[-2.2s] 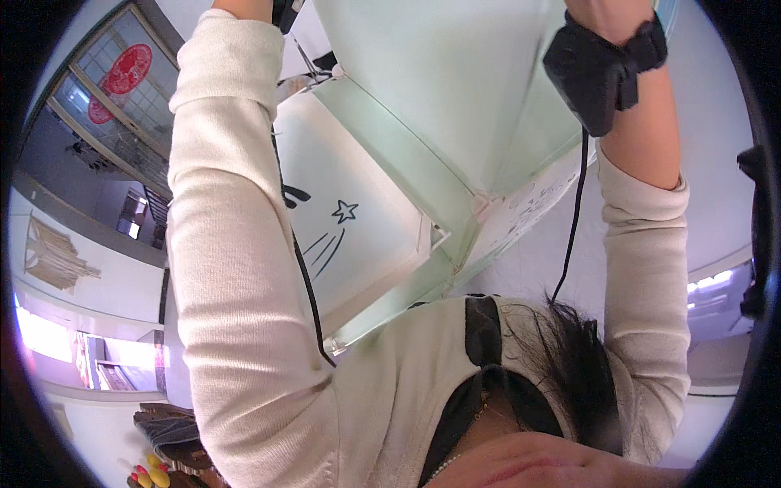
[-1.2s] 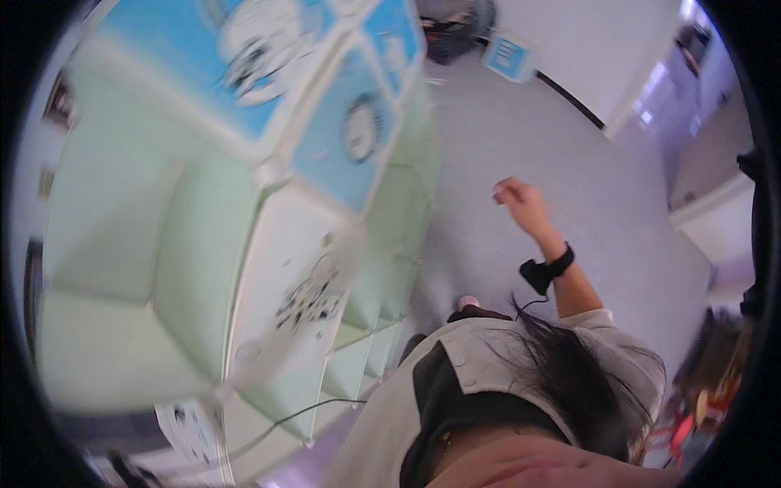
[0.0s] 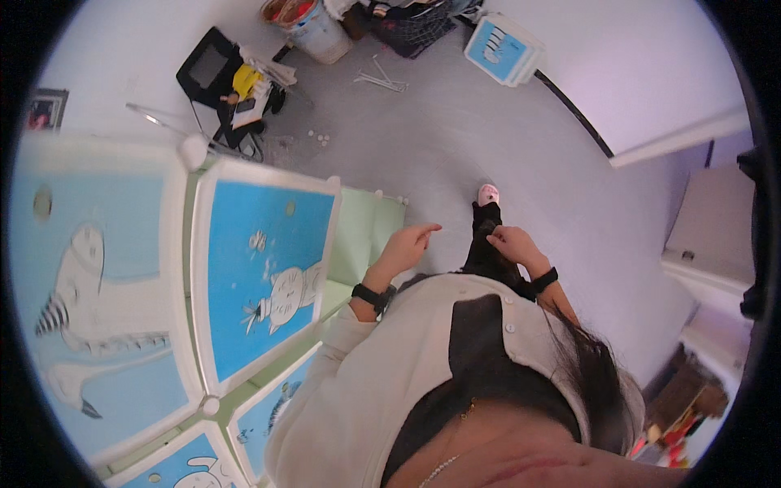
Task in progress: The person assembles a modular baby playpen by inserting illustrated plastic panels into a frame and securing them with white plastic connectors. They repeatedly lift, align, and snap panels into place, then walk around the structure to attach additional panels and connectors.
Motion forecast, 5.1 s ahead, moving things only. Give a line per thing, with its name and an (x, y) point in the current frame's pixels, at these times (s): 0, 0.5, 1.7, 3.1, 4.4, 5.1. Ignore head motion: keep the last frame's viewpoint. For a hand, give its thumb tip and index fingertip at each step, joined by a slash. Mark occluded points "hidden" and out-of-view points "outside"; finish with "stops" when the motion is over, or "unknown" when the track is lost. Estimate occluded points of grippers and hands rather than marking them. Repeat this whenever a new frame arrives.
round white plastic connector: hidden (310, 132) (310, 132) hidden hidden outside
left hand: (428, 236)/(433, 228) (380, 123)/(392, 138) (405, 157)/(416, 158) (204, 240)/(210, 244) (115, 468)/(118, 474) unknown
right hand: (489, 237)/(496, 238) (432, 61)/(438, 62) (318, 127)/(313, 123) (190, 200)/(191, 203) unknown

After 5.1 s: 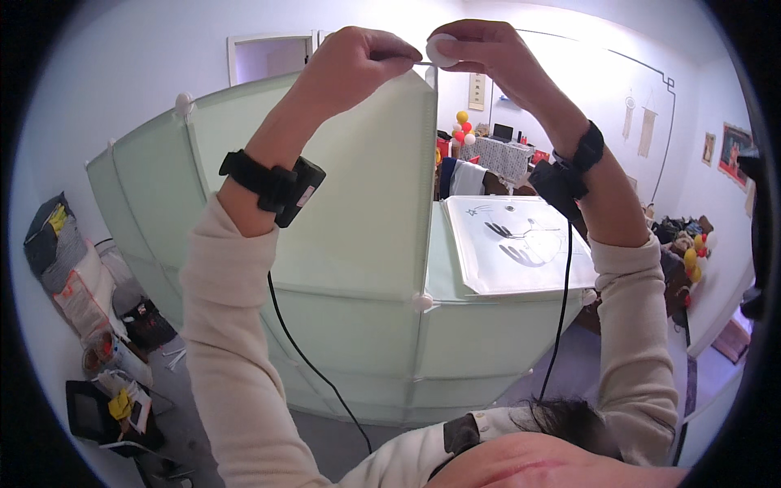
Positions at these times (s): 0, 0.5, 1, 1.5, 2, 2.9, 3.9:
round white plastic connector: (443, 50) (451, 51) (454, 53) (447, 55) (455, 61) (473, 75) (438, 61)
left hand: (406, 63)/(411, 57) (416, 62)/(418, 54) (417, 60)/(420, 52) (453, 51)/(450, 30) (440, 32)/(429, 38) (507, 18)/(459, 45) (346, 57)/(338, 66)
right hand: (442, 45)/(430, 37) (457, 44)/(442, 35) (452, 48)/(445, 40) (469, 32)/(449, 32) (427, 65)/(406, 55) (410, 42)/(391, 61) outside/(344, 31)

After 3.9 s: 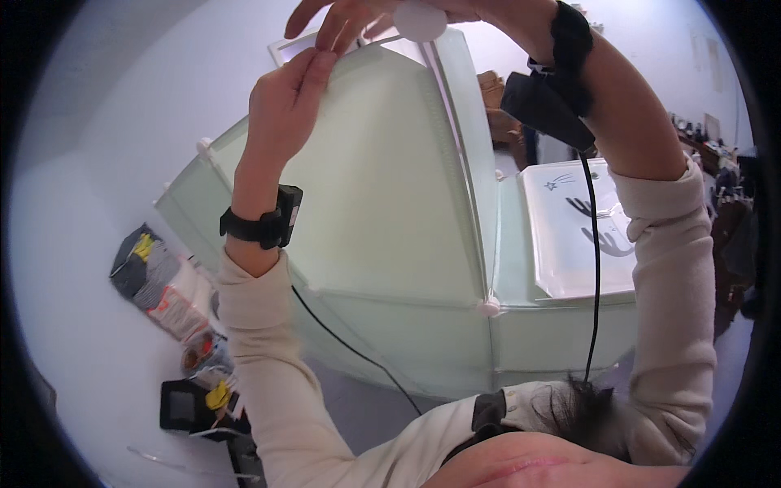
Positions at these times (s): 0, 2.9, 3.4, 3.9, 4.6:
right hand: outside/(302, 32) (567, 221)/(562, 202) (696, 271)/(699, 252) unknown

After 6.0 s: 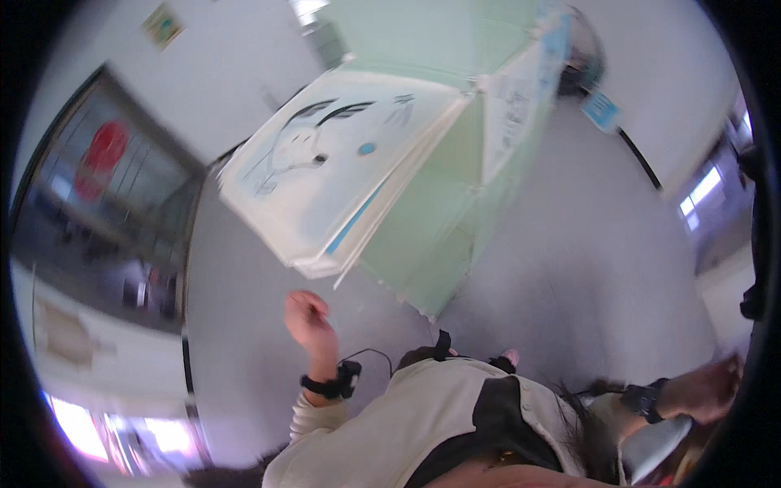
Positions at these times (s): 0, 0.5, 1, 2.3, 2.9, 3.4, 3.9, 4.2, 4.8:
white panel with deer drawing: (330, 159) (336, 151) (276, 168) (434, 198) (428, 203) (424, 209) stops
left hand: (300, 295)/(315, 302) (259, 234)/(256, 248) (175, 289)/(179, 279) (336, 263)/(294, 255) (302, 246)/(286, 246) (300, 252)/(286, 251) stops
right hand: (727, 357)/(718, 341) (593, 211)/(594, 219) (544, 209)/(550, 211) (502, 159)/(493, 159) (495, 163)/(486, 163) (490, 166)/(482, 166) stops

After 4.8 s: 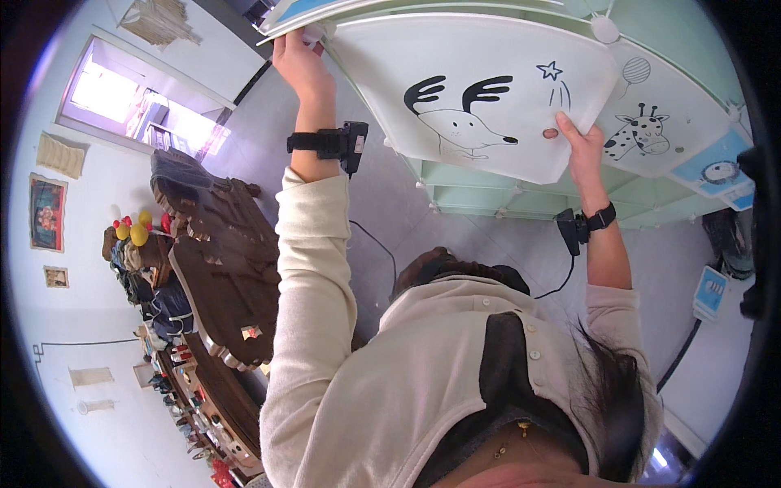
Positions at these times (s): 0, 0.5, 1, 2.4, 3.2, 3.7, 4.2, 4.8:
white panel with deer drawing: (478, 98) (476, 93) (476, 95) (489, 107) (472, 86) (473, 84) (495, 94) (482, 109)
left hand: (295, 24)/(297, 14) (296, 37)/(294, 23) (391, 153)/(382, 138) (388, 139)/(383, 134) (321, 10)/(341, 1) (323, 10)/(343, 3) (382, 110)/(397, 114) (402, 129)/(415, 133)
right hand: (560, 114)/(555, 111) (560, 108)/(555, 106) (561, 114)/(556, 108) (577, 128)/(580, 117) (634, 70)/(614, 68) (629, 59)/(610, 54) (573, 145)/(574, 138) (556, 156)/(563, 137)

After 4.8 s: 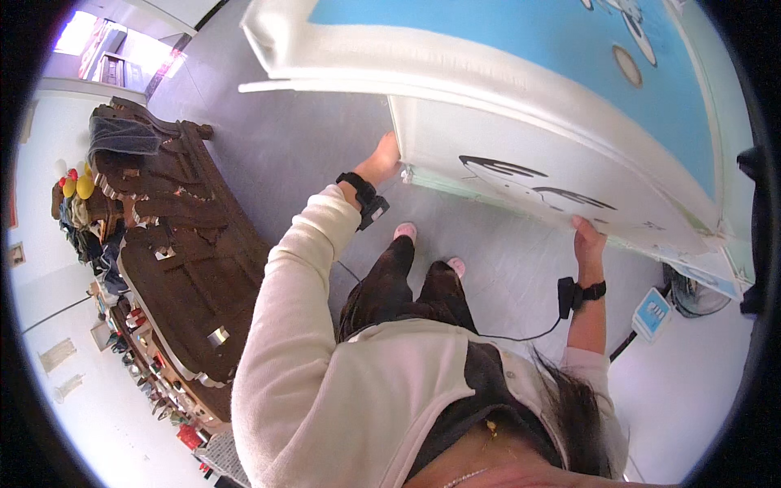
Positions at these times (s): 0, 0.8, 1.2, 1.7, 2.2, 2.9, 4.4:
blue panel with sheep drawing: (549, 37) (549, 37) outside outside hidden (615, 90) (520, 261)
thin white plastic rod: (488, 107) (488, 107) (488, 107) (488, 107) (488, 107) (390, 136) (466, 243)
left hand: (410, 125)/(421, 129) outside outside outside unknown
right hand: (576, 220)/(587, 199) (625, 263)/(628, 257) (703, 176)/(712, 167) (687, 148)/(705, 137) (725, 194)/(741, 180) (723, 364)/(734, 341) (571, 326)/(578, 307)

